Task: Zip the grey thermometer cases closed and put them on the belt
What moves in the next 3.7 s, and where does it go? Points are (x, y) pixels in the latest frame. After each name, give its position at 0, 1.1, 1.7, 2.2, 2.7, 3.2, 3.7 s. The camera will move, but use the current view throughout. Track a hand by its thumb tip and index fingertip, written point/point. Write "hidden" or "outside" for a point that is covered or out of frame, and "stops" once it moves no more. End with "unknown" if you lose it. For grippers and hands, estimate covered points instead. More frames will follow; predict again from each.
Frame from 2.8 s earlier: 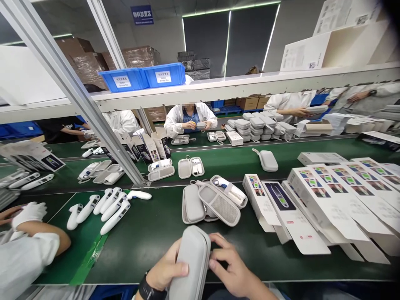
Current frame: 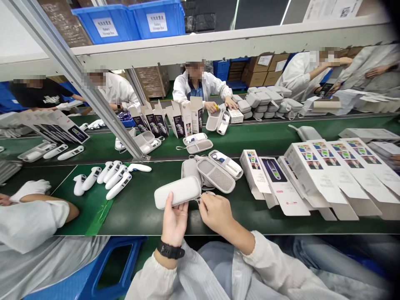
grey zip thermometer case: (177, 193) (245, 131) (270, 132) stops
grey zip thermometer case: (198, 143) (212, 141) (200, 125) (189, 202) (196, 211) (182, 195) (179, 193)
left hand: (173, 194)/(172, 189) (198, 133)/(196, 132) (188, 114)/(187, 114) (167, 154)/(177, 154) (185, 199)/(192, 187) (170, 191)/(181, 188) (165, 190)/(171, 183)
right hand: (202, 201)/(203, 206) (249, 125)/(257, 123) (244, 117)/(243, 118) (218, 186)/(202, 186) (213, 208)/(207, 194) (192, 216)/(194, 216) (197, 210)/(203, 218)

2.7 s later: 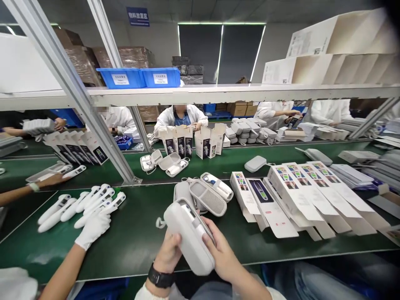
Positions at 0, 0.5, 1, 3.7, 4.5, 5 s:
grey zip thermometer case: (189, 236) (175, 216) (170, 210) hidden (210, 148) (210, 148)
grey zip thermometer case: (173, 164) (173, 164) (173, 164) (219, 138) (222, 187) (198, 185)
left hand: (178, 223)/(185, 209) (163, 215)/(174, 211) (158, 214)/(164, 207) (205, 140)/(206, 139) (208, 201)/(206, 195) unknown
right hand: (206, 230)/(200, 217) (185, 243)/(187, 244) (190, 235)/(196, 244) (232, 215)/(227, 220) (230, 194)/(223, 185) (202, 215)/(196, 217)

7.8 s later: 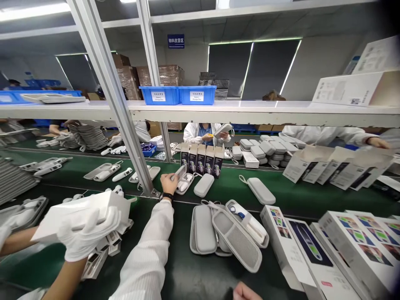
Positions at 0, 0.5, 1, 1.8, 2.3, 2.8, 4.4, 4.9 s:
grey zip thermometer case: (183, 179) (195, 182) (180, 204) (198, 291) outside outside (278, 194) (278, 194)
grey zip thermometer case: hidden hidden hidden (162, 192) (162, 192) (162, 192) (162, 192) (240, 173)
left hand: (175, 176)/(172, 174) (193, 182)/(191, 181) (184, 202)/(189, 196) (199, 282)/(205, 247) outside outside (195, 181)/(191, 179) (222, 179)/(219, 176)

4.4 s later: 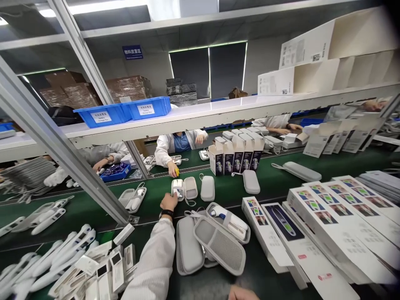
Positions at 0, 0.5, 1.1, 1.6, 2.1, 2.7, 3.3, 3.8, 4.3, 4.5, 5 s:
grey zip thermometer case: (184, 190) (199, 184) (188, 200) (176, 247) (181, 267) (169, 285) outside (152, 254) (155, 272) (161, 251) (173, 199)
left hand: (174, 193)/(170, 192) (201, 184)/(198, 181) (176, 207)/(186, 192) (149, 273)/(176, 244) (150, 295)/(175, 258) outside/(163, 274) outside (157, 268)/(154, 257) (159, 265)/(162, 257) (160, 244)/(162, 236) (168, 190)/(164, 190)

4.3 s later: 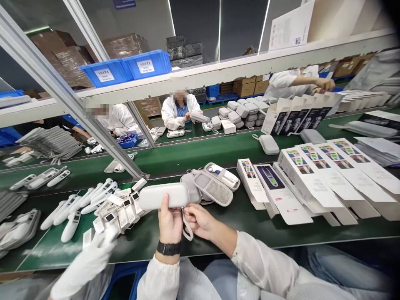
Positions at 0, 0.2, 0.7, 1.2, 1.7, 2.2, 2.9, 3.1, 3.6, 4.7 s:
grey zip thermometer case: (164, 197) (169, 183) (174, 156) (238, 142) stops
grey zip thermometer case: (216, 182) (216, 182) (214, 180) (203, 175) (179, 176) (172, 181) (183, 219) (171, 228) (182, 155) (203, 150)
grey zip thermometer case: hidden hidden hidden hidden (215, 181) (215, 181) (215, 181) (215, 181) (215, 179) (195, 185)
left hand: (167, 194)/(169, 191) (167, 182)/(168, 179) (172, 150)/(169, 150) (202, 187)/(202, 168) (170, 174)/(175, 170) (165, 183)/(168, 177) (187, 233)/(188, 214) (182, 235)/(181, 224) (187, 148)/(183, 149) (181, 183)/(190, 176)
right hand: (183, 209)/(189, 212) (190, 201)/(194, 207) (213, 196)/(213, 187) (209, 188)/(206, 182) (200, 193)/(199, 192) (199, 194)/(200, 204) (199, 208)/(206, 214) (191, 210)/(199, 218) (222, 192)/(221, 191) (208, 204)/(204, 213)

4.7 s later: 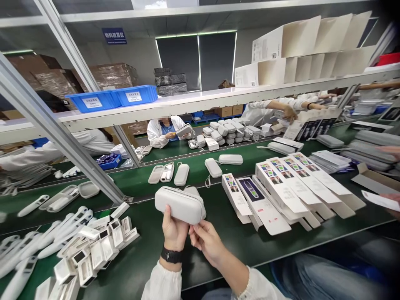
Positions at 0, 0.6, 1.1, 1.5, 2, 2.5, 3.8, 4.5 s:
grey zip thermometer case: (179, 205) (187, 244) (159, 179) (156, 174) (163, 174) stops
grey zip thermometer case: (178, 208) (178, 208) (178, 208) (184, 205) (161, 208) (162, 211) (191, 204) (215, 165)
left hand: (166, 204)/(175, 196) (190, 257)/(189, 239) (162, 173)/(162, 177) (163, 176)/(159, 176) (157, 205)/(159, 200) (148, 211)/(163, 198) (198, 207)/(197, 197) (170, 189)/(166, 189)
right hand: (194, 223)/(191, 235) (201, 224)/(209, 229) (202, 207)/(207, 214) (198, 212)/(202, 206) (182, 216)/(182, 202) (179, 226)/(176, 237) (204, 208)/(212, 219) (203, 211)/(203, 207)

